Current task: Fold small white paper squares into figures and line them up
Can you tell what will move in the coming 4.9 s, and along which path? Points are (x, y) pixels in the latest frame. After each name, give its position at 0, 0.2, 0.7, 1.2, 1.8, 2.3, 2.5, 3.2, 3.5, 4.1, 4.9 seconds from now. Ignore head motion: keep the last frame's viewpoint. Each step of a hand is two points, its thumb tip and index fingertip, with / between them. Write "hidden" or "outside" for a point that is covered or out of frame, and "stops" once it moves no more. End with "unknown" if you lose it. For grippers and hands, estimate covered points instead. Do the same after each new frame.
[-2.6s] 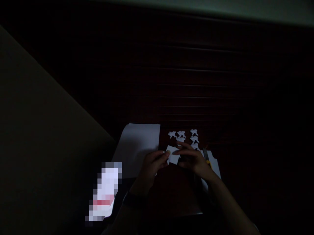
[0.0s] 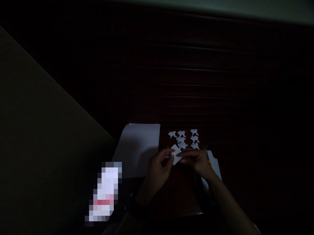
left hand: (174, 157)/(176, 151) (174, 158)/(176, 151) (175, 161)/(178, 153) (177, 161)/(179, 157) (174, 157)/(176, 156) (174, 156)/(168, 153) stops
right hand: (181, 160)/(179, 156) (181, 161)/(179, 157) (181, 162)/(179, 158) (182, 158)/(181, 155) (180, 156)/(181, 154) (179, 155)/(182, 153) (179, 156)/(183, 152) (180, 156)/(184, 152) (179, 157)/(182, 151) (179, 155)/(185, 153) (179, 156)/(187, 153)

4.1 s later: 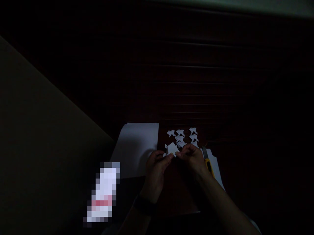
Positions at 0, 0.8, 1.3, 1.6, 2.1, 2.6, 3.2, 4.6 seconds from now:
left hand: (171, 156)/(165, 152) (172, 157)/(166, 153) (172, 156)/(165, 150) (172, 156)/(163, 152) (174, 157)/(165, 149) (172, 155)/(165, 150) (173, 157)/(165, 148) (167, 150)/(172, 152)
right hand: (178, 154)/(183, 151) (177, 154)/(186, 152) (178, 155)/(185, 153) (178, 158)/(184, 154) (177, 160)/(186, 155) (179, 159)/(188, 154) (179, 161)/(187, 155) (174, 159)/(169, 153)

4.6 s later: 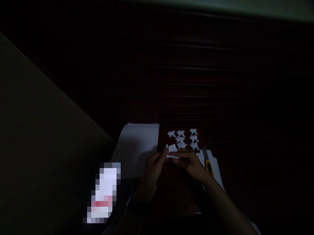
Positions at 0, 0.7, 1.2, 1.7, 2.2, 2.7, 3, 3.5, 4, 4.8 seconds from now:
small folded white paper: (172, 151) (173, 152) (175, 150) (173, 153) (173, 153) (172, 150) (176, 156) (172, 150) (174, 156) (174, 154)
left hand: (167, 151)/(172, 153) (169, 153)/(173, 158) (172, 155)/(175, 159) (170, 154)/(171, 162) (171, 154)/(171, 162) (169, 152)/(172, 156) (173, 154)/(174, 158) (168, 154)/(169, 151) stops
right hand: (174, 161)/(169, 154) (174, 155)/(173, 149) (178, 155)/(179, 146) (177, 158)/(179, 146) (178, 158)/(179, 147) (177, 155)/(179, 145) (180, 152)/(182, 147) (179, 154)/(177, 150) (178, 163)/(172, 159) (177, 157)/(174, 157)

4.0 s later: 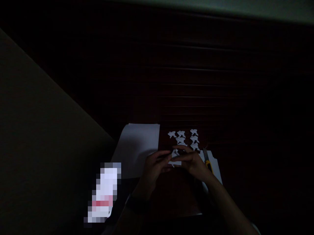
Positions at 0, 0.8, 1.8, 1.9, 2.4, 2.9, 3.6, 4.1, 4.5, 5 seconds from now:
small folded white paper: (175, 157) (174, 155) (176, 150) (177, 150) (175, 151) (176, 152) (176, 153) (178, 154) stops
left hand: (171, 157)/(170, 152) (171, 155)/(171, 150) (173, 156)/(174, 151) (173, 156)/(174, 151) (171, 156)/(168, 146) (172, 156)/(169, 148) (171, 156)/(168, 150) (172, 155)/(173, 164) (171, 158)/(173, 162) (173, 159)/(175, 163)
right hand: (178, 163)/(173, 160) (177, 157)/(175, 157) (182, 153)/(183, 152) (181, 153)/(185, 148) (177, 155)/(180, 146) (178, 155)/(182, 147) (178, 158)/(184, 144) (180, 157)/(184, 144) (179, 160)/(181, 147) (179, 158)/(182, 144)

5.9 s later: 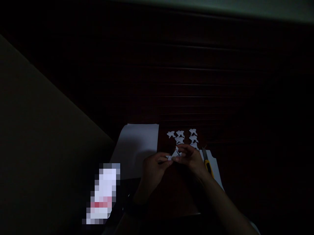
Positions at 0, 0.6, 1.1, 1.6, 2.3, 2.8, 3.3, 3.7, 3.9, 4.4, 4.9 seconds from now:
small folded white paper: (175, 155) (174, 157) (174, 159) (171, 163) (170, 156) (170, 157) (170, 159) stops
left hand: (172, 161)/(171, 156) (174, 165)/(170, 156) (176, 163)/(171, 154) (169, 154)/(170, 152) (166, 154)/(167, 154) (167, 154)/(168, 153) (167, 153)/(168, 152) (168, 154)/(169, 149) (170, 154)/(172, 153) (170, 155)/(171, 156) (170, 154)/(170, 153)
right hand: (176, 160)/(179, 147) (173, 162)/(175, 149) (177, 160)/(180, 147) (175, 161)/(175, 150) (175, 160)/(170, 154) (175, 160)/(170, 155) (174, 163)/(170, 158) (174, 160)/(172, 156) (174, 159)/(173, 156) (175, 158)/(173, 156) (175, 159)/(173, 160)

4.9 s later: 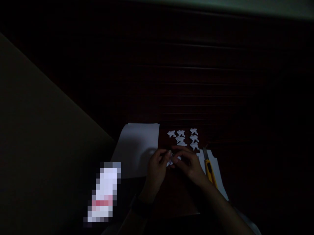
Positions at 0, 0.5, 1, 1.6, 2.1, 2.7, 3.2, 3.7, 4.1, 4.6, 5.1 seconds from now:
small folded white paper: (172, 159) (173, 159) (172, 159) (172, 152) (171, 155) (172, 156) (173, 157) (174, 154) (174, 151) stops
right hand: (175, 159)/(173, 160) (175, 162)/(172, 160) (175, 162)/(172, 159) (176, 161)/(173, 157) (175, 159)/(172, 155) (177, 157)/(175, 157) (177, 159)/(175, 160) (176, 156)/(175, 153) (176, 155)/(175, 149) (175, 155)/(173, 150) (175, 156)/(174, 153)

